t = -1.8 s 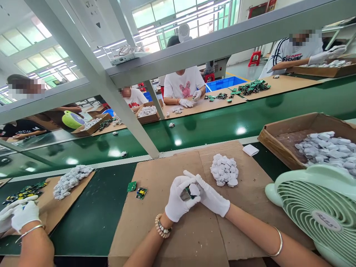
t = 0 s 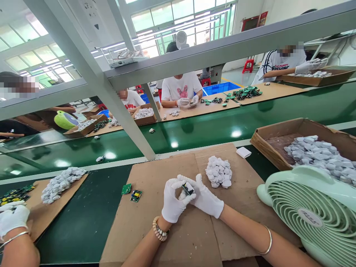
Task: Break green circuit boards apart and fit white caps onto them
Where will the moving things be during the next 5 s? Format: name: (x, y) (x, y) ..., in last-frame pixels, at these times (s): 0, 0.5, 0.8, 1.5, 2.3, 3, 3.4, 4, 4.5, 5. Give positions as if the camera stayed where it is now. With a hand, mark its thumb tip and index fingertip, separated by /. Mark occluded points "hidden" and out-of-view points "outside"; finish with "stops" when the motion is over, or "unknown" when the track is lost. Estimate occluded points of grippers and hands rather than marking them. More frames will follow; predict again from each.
white plastic cap: (189, 187) (188, 187) (187, 188) (186, 188) (189, 194) (187, 194) (185, 192) (190, 192) (191, 192) (190, 188)
left hand: (192, 192)/(184, 183) (192, 190)/(186, 179) (194, 193)/(189, 180) (193, 194)/(185, 183) (195, 201)/(192, 184) (193, 204)/(191, 186) (190, 203)/(190, 185) (197, 199)/(191, 183) (196, 197)/(192, 184) (196, 195)/(191, 180)
right hand: (193, 176)/(179, 177) (188, 182)/(181, 174) (189, 180)/(182, 173) (194, 176)/(180, 173) (190, 196)/(180, 176) (191, 197)/(181, 176) (193, 193)/(181, 174) (191, 184)/(181, 175) (190, 184)/(181, 176) (194, 178)/(182, 169)

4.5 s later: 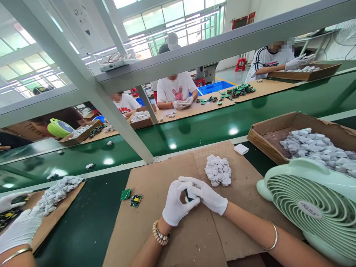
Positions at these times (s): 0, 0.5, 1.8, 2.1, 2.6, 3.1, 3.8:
green circuit board: (188, 195) (186, 191) (182, 193) (182, 190) (182, 192) (180, 191) (180, 198)
white plastic cap: (191, 193) (190, 190) hidden hidden (187, 192) (185, 191) (183, 198)
left hand: (196, 197)/(192, 185) (196, 196)/(190, 181) (192, 198)/(194, 188) (189, 194)/(192, 194) (197, 198)/(194, 185) (199, 200)/(194, 187) (198, 207)/(191, 186)
right hand: (189, 185)/(179, 177) (193, 178)/(181, 170) (187, 189)/(179, 179) (191, 186)/(179, 177) (186, 190)/(179, 178) (189, 188)/(179, 179) (188, 183)/(179, 177)

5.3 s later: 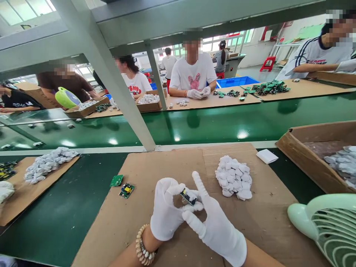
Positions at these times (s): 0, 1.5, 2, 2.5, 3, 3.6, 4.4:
green circuit board: (189, 197) (178, 148) stops
white plastic cap: (190, 194) (178, 146) stops
green circuit board with yellow transformer: (127, 191) (124, 193) (175, 181) (185, 180) (184, 178) (182, 175) (181, 177)
left hand: (192, 195)/(184, 188) (123, 197)/(124, 187) (180, 185)/(176, 164) (191, 183)/(190, 174) (191, 182)/(189, 173) (189, 179)/(187, 169) (190, 180)/(187, 169)
right hand: (185, 209)/(186, 175) (202, 137)/(204, 132) (226, 164)/(225, 151) (222, 157)/(221, 155) (226, 152)/(225, 158) (229, 153)/(227, 158) (245, 149)/(244, 141)

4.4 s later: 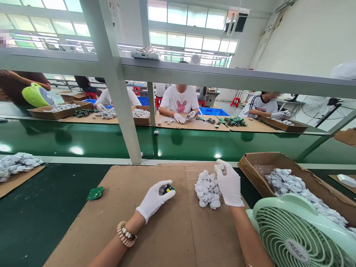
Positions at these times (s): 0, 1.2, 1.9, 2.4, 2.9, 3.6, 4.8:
green circuit board with yellow transformer: (167, 189) (169, 187) (170, 186) (176, 194) (181, 201) (174, 200) (174, 194)
white plastic cap: (221, 168) (179, 191) (182, 192) (180, 196) hidden hidden (179, 190)
left hand: (175, 191)/(172, 182) (177, 196)/(170, 178) (170, 185)/(170, 177) (174, 212)/(182, 184) (180, 203)/(182, 190) (174, 196)/(175, 190) (175, 199)/(177, 186)
right hand: (217, 166)/(216, 161) (181, 184)/(176, 177) (180, 196)/(186, 178) (178, 198)/(184, 177) (173, 205)/(178, 183) (168, 214)/(178, 182) (179, 194)/(173, 192)

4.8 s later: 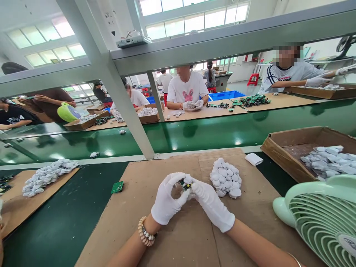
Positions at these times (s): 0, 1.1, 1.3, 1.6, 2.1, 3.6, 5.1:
green circuit board with yellow transformer: (185, 184) (188, 191) (189, 192) (191, 194) (189, 192) (192, 194) (192, 197)
white plastic cap: (189, 179) (194, 190) (194, 191) (196, 194) (194, 193) (197, 197) (198, 198)
left hand: (186, 189)/(187, 176) (191, 198)/(193, 182) (192, 198)/(194, 182) (194, 202)/(197, 184) (192, 200)/(196, 184) (194, 203)/(199, 183) (196, 206)/(198, 186)
right hand: (189, 184)/(183, 182) (195, 185)/(182, 179) (193, 190)/(184, 178) (191, 193)/(185, 181) (193, 193)/(184, 179) (196, 194)/(187, 179) (192, 194)/(189, 183)

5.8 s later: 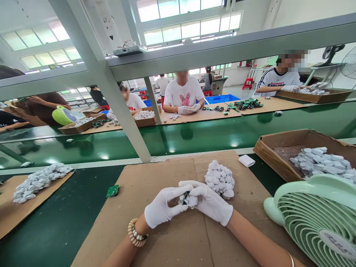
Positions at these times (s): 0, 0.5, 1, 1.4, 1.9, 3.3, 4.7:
left hand: (188, 206)/(192, 187) (188, 207)/(190, 187) (188, 207)/(190, 188) (189, 214)/(191, 194) (187, 208)/(187, 191) (194, 221)/(189, 183) (193, 222)/(190, 190)
right hand: (190, 194)/(181, 187) (188, 192)/(179, 184) (187, 193)/(178, 179) (185, 200)/(177, 185) (184, 201)/(177, 181) (187, 191)/(178, 184) (187, 188)/(178, 177)

